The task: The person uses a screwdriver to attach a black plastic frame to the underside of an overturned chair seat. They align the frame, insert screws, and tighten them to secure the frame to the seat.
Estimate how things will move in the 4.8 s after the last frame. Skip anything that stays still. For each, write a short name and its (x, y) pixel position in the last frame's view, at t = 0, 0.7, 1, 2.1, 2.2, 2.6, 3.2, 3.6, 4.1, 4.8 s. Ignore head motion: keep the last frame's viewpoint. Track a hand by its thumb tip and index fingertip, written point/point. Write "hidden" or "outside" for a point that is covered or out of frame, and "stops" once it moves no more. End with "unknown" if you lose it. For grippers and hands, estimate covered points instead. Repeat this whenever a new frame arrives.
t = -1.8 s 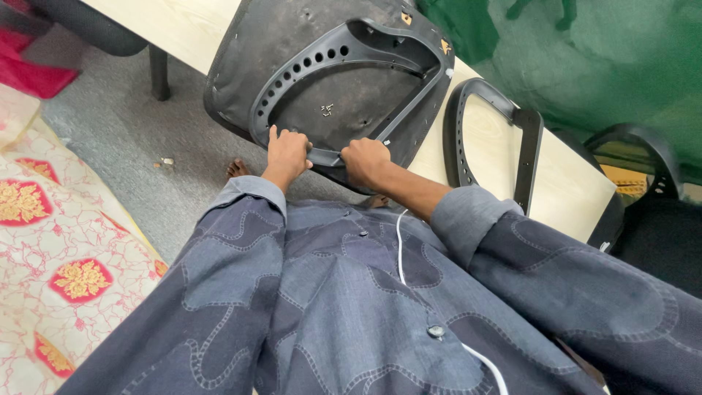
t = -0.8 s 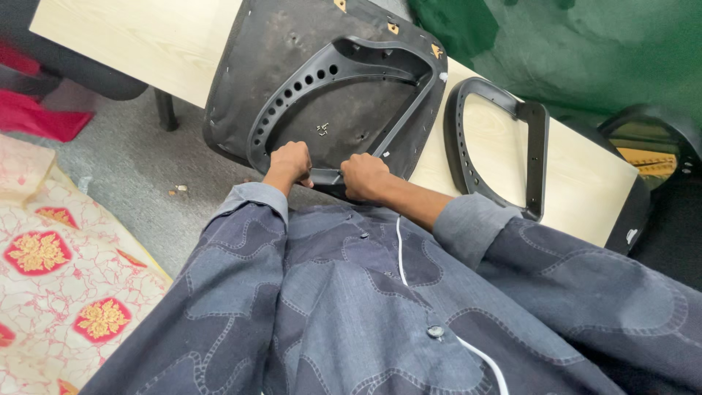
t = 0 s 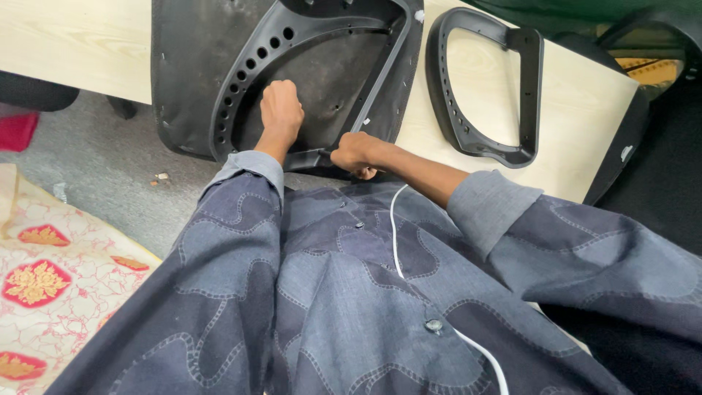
red and black screwdriver: (330, 155) (332, 157) (329, 157) (321, 155) (323, 153) (320, 151) (318, 159) (315, 158) (312, 158) (312, 148)
left hand: (296, 104)/(291, 99) (294, 97)/(290, 96) (289, 120)/(284, 126) (291, 156)/(291, 158) (292, 158)/(293, 159) (291, 157)/(291, 159) (286, 161)/(287, 164) (288, 156)/(287, 162) (285, 154)/(283, 160) (282, 147)/(279, 154)
right hand: (346, 159)/(355, 171) (335, 159)/(345, 165) (336, 153)/(349, 165) (331, 140)/(338, 150) (330, 142)/(337, 152) (339, 150)/(332, 146) (330, 150)/(339, 158) (330, 155)/(327, 147) (328, 153)/(335, 154) (328, 143)/(322, 137)

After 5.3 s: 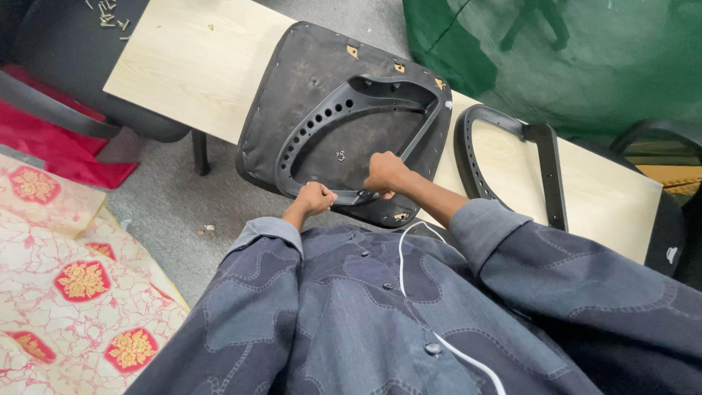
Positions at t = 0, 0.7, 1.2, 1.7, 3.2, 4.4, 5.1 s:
red and black screwdriver: (365, 190) (363, 190) (365, 187) (368, 162) (395, 182) (400, 187) (416, 185)
small metal screw: hidden hidden hidden hidden (351, 181) (355, 193) (368, 182)
left hand: (334, 196)/(331, 202) (335, 193)/(330, 196) (333, 190)/(329, 190) (337, 180)/(337, 182) (350, 186)/(352, 186) (352, 195)/(353, 195) (362, 181)/(366, 181)
right hand: (375, 183)/(382, 191) (370, 179)/(375, 187) (376, 183)/(382, 189) (379, 167)/(374, 157) (407, 192)/(398, 179) (413, 196)/(403, 185) (428, 191)/(420, 184)

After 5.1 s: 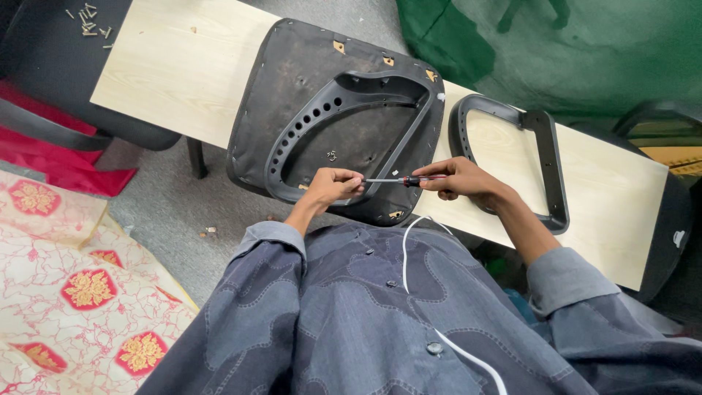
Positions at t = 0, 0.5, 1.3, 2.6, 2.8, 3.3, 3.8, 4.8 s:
black plastic armrest frame: (317, 113) (317, 113) (327, 114) (331, 102) (328, 102) (323, 103) (318, 95) (322, 96)
red and black screwdriver: (409, 181) (404, 174) (430, 169) (419, 172) (421, 171) (421, 175) (426, 179) (416, 193)
small metal screw: (363, 180) (364, 163) (389, 142) (378, 149) (380, 145) (384, 151) (392, 161) (390, 186)
left hand: (357, 180)/(361, 179) (361, 164)/(364, 160) (393, 196)/(374, 172) (304, 186)/(306, 181) (299, 189)/(304, 177) (350, 182)/(345, 187) (349, 177)/(354, 189) (348, 183)/(352, 191)
right hand: (422, 186)/(414, 179) (417, 189)/(411, 173) (443, 182)/(435, 169) (431, 186)/(424, 172) (433, 184)/(427, 170) (431, 188)/(428, 176) (433, 188)/(432, 179) (420, 200)/(424, 190)

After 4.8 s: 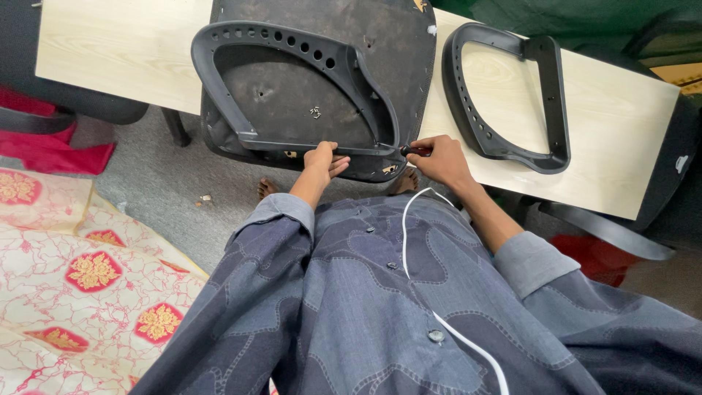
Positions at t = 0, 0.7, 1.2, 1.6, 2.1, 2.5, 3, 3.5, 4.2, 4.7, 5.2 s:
black plastic armrest frame: (292, 43) (291, 43) (293, 43) (293, 43) (293, 40) (292, 41) (293, 43) (292, 42) (294, 42) (290, 50) (315, 61)
left hand: (333, 143)/(337, 150) (332, 143)/(337, 151) (334, 143)/(338, 150) (334, 144)/(339, 152) (333, 144)/(335, 150) (333, 143)/(336, 150) (334, 145)/(338, 151) (334, 144)/(338, 149) (335, 143)/(338, 154) (367, 141)/(363, 141) (370, 147)/(364, 142)
right hand: (411, 158)/(414, 146) (414, 139)/(410, 153) (411, 160)/(413, 153) (414, 159)/(415, 154) (419, 163)/(417, 153) (420, 162)/(419, 152) (423, 161)/(419, 144) (422, 160)/(419, 144) (423, 155)/(409, 141) (422, 156)/(411, 143) (421, 161)/(410, 147)

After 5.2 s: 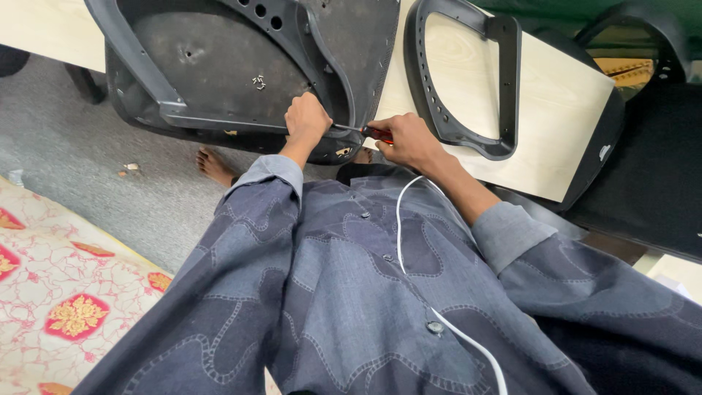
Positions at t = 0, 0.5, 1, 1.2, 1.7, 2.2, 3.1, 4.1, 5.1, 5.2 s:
black plastic armrest frame: (261, 13) (244, 5) (245, 4) (245, 3) (247, 3) (246, 1) outside outside stops
red and black screwdriver: (367, 132) (370, 132) (371, 131) (371, 131) (359, 125) (351, 123) (351, 115) (360, 108) (355, 109) (355, 109)
left hand: (325, 120)/(318, 115) (324, 123)/(323, 119) (329, 123)/(325, 120) (329, 123)/(324, 118) (329, 122)/(323, 118) (327, 121)/(322, 119) (347, 119)/(349, 112) (356, 123)/(359, 109) stops
right hand: (380, 141)/(368, 125) (380, 145)/(373, 125) (381, 144)/(374, 126) (379, 143)/(373, 124) (379, 134)/(362, 123) (372, 138)/(364, 130) (358, 123)/(362, 116) (355, 123)/(359, 105) (360, 119)/(352, 105) (360, 117)/(360, 106)

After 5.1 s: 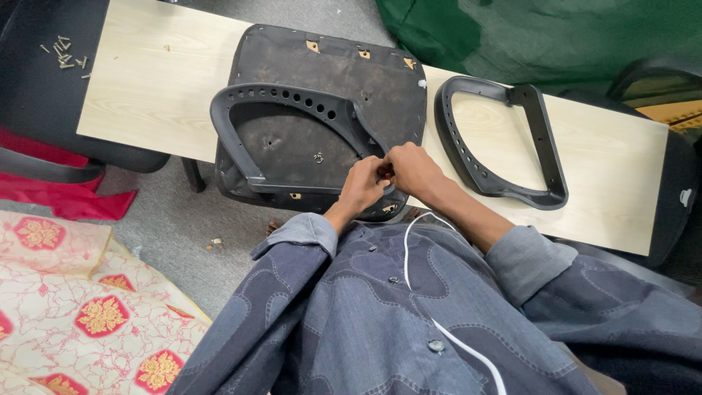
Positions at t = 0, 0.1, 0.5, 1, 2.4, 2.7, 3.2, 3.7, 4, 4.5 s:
red and black screwdriver: (386, 170) (386, 170) (392, 166) (391, 167) (390, 165) (394, 163) (390, 165) (384, 168) (381, 172) (374, 178)
left hand: (387, 181)/(387, 169) (388, 181)/(389, 168) (386, 178)/(388, 165) (387, 179)/(386, 166) (390, 180)/(385, 166) (388, 179)/(388, 167) (386, 181)/(384, 163) (386, 181)/(384, 170) (384, 183)/(383, 171) (339, 196)/(341, 186)
right hand: (391, 178)/(384, 168) (391, 177)/(391, 167) (383, 173)/(406, 167) (383, 170)/(404, 167) (385, 173)/(407, 166) (383, 169)/(409, 166) (386, 172)/(401, 166) (386, 177)/(385, 170) (386, 184)/(390, 171) (378, 167)/(390, 170)

